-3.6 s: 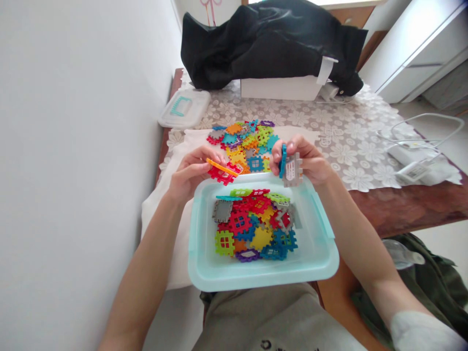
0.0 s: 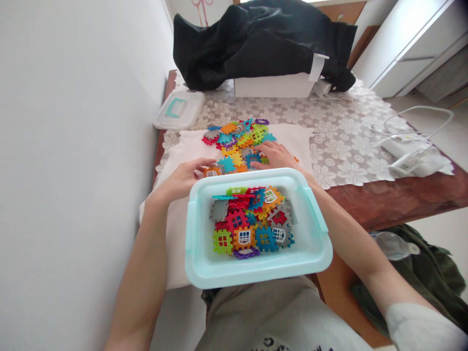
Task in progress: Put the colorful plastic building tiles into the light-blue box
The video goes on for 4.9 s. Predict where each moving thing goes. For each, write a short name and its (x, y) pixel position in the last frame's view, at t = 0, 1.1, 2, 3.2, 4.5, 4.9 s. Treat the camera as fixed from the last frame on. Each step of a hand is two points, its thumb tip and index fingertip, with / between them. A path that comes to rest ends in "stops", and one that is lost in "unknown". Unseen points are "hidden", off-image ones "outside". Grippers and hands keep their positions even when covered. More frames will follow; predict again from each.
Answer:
blue, green and orange tiles: (254, 160) (254, 160) (254, 160) (261, 152) (258, 160) (259, 159)
right hand: (253, 163)/(251, 151) (253, 162)/(250, 152) (253, 163)/(250, 154) (255, 155)/(255, 148) (259, 161)/(251, 155) (262, 162)/(252, 155)

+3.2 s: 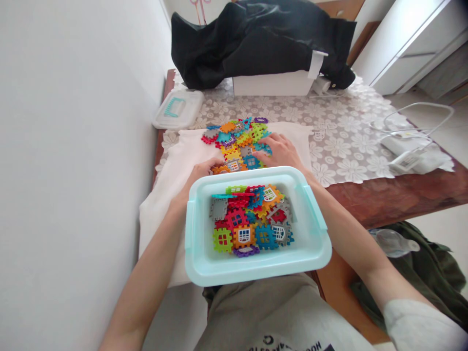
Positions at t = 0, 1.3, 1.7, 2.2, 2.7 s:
orange, gray and turquoise tiles: (230, 167) (228, 164) (226, 166) (215, 162) (191, 171)
blue, green and orange tiles: (260, 151) (258, 159) (258, 158) (263, 145) (273, 139)
left hand: (229, 180)/(227, 168) (228, 180)/(225, 171) (231, 174)/(224, 172) (222, 162)/(213, 163) (182, 170)/(191, 167)
right hand: (254, 154)/(255, 146) (258, 159)/(250, 154) (262, 161)/(251, 154) (263, 147)/(261, 136) (279, 143)/(269, 124)

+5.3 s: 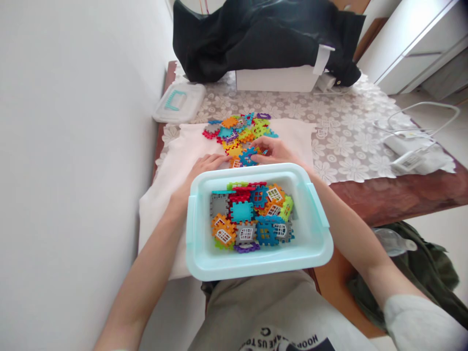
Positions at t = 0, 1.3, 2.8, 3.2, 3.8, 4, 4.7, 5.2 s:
blue, purple and gray tiles: (247, 157) (239, 159) (238, 160) (238, 160) (238, 160) (237, 160) (229, 156) (228, 155)
left hand: (226, 175)/(234, 162) (230, 171)/(233, 152) (209, 207)/(211, 198) (205, 173)/(202, 169) (238, 161)/(229, 158) (241, 164)/(230, 157) (233, 155)/(221, 149) (236, 161)/(226, 153)
right hand: (250, 159)/(249, 151) (242, 171)/(236, 151) (241, 169)/(235, 152) (240, 171)/(234, 153) (243, 170)/(237, 150) (243, 171)/(236, 151) (243, 171)/(237, 151) (245, 168)/(240, 150)

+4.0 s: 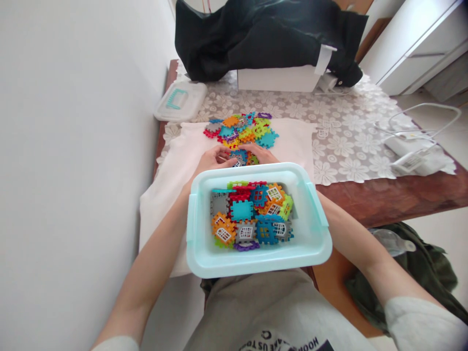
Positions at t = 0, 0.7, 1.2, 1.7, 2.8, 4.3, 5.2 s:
blue, purple and gray tiles: (238, 159) (230, 155) (229, 154) (219, 147) (236, 185) (219, 192) (219, 192)
orange and lime green tiles: (252, 159) (246, 158) (247, 157) (247, 155) (287, 133) (250, 225) (250, 225)
turquoise square tile: (268, 139) (268, 139) (268, 139) (268, 139) (268, 139) (263, 148) (263, 153)
left hand: (241, 163)/(231, 156) (234, 154)/(222, 148) (236, 160)/(227, 152) (224, 146)/(215, 139) (240, 199)/(237, 178) (234, 158)/(232, 148) (232, 164)/(236, 154)
right hand: (243, 170)/(236, 151) (243, 170)/(238, 151) (245, 167)/(240, 149) (243, 161)/(243, 151) (292, 125)/(269, 115) (256, 154)/(255, 142) (256, 159)/(256, 152)

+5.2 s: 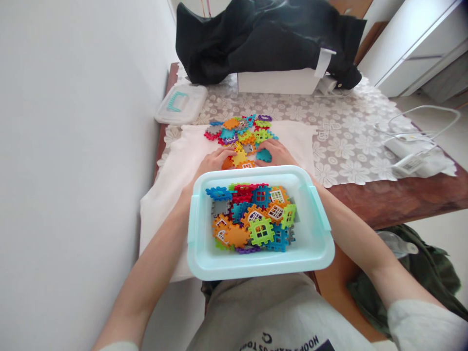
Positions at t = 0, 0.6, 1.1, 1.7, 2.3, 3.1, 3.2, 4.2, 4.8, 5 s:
orange and yellow tiles: (234, 160) (232, 158) (234, 158) (235, 159) (233, 161) (232, 160) (232, 160) (231, 161) (224, 157) (223, 158)
left hand: (233, 166)/(237, 156) (233, 166)/(228, 155) (234, 163)/(232, 153) (238, 166)/(238, 154) (238, 164)/(238, 159) (239, 164)/(237, 158) (240, 164)/(236, 157) (237, 162)/(240, 159) (230, 155)/(231, 155) (227, 160)/(228, 157)

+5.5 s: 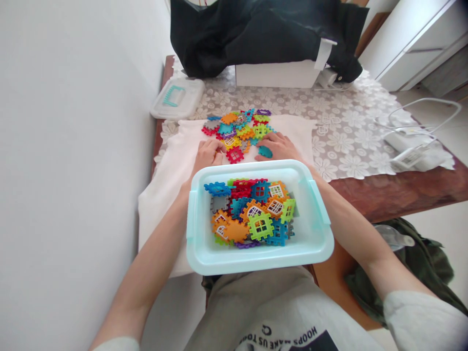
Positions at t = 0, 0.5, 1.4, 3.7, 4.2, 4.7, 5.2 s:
orange and yellow tiles: (219, 156) (215, 154) (221, 158) (234, 195) stops
turquoise square tile: (265, 152) (264, 150) (263, 149) (269, 188) stops
right hand: (256, 157)/(255, 149) (256, 158)/(256, 146) (255, 155)/(255, 146) (255, 169)/(246, 160) (251, 169)/(241, 159) (248, 167)/(238, 147) (248, 165)/(239, 152)

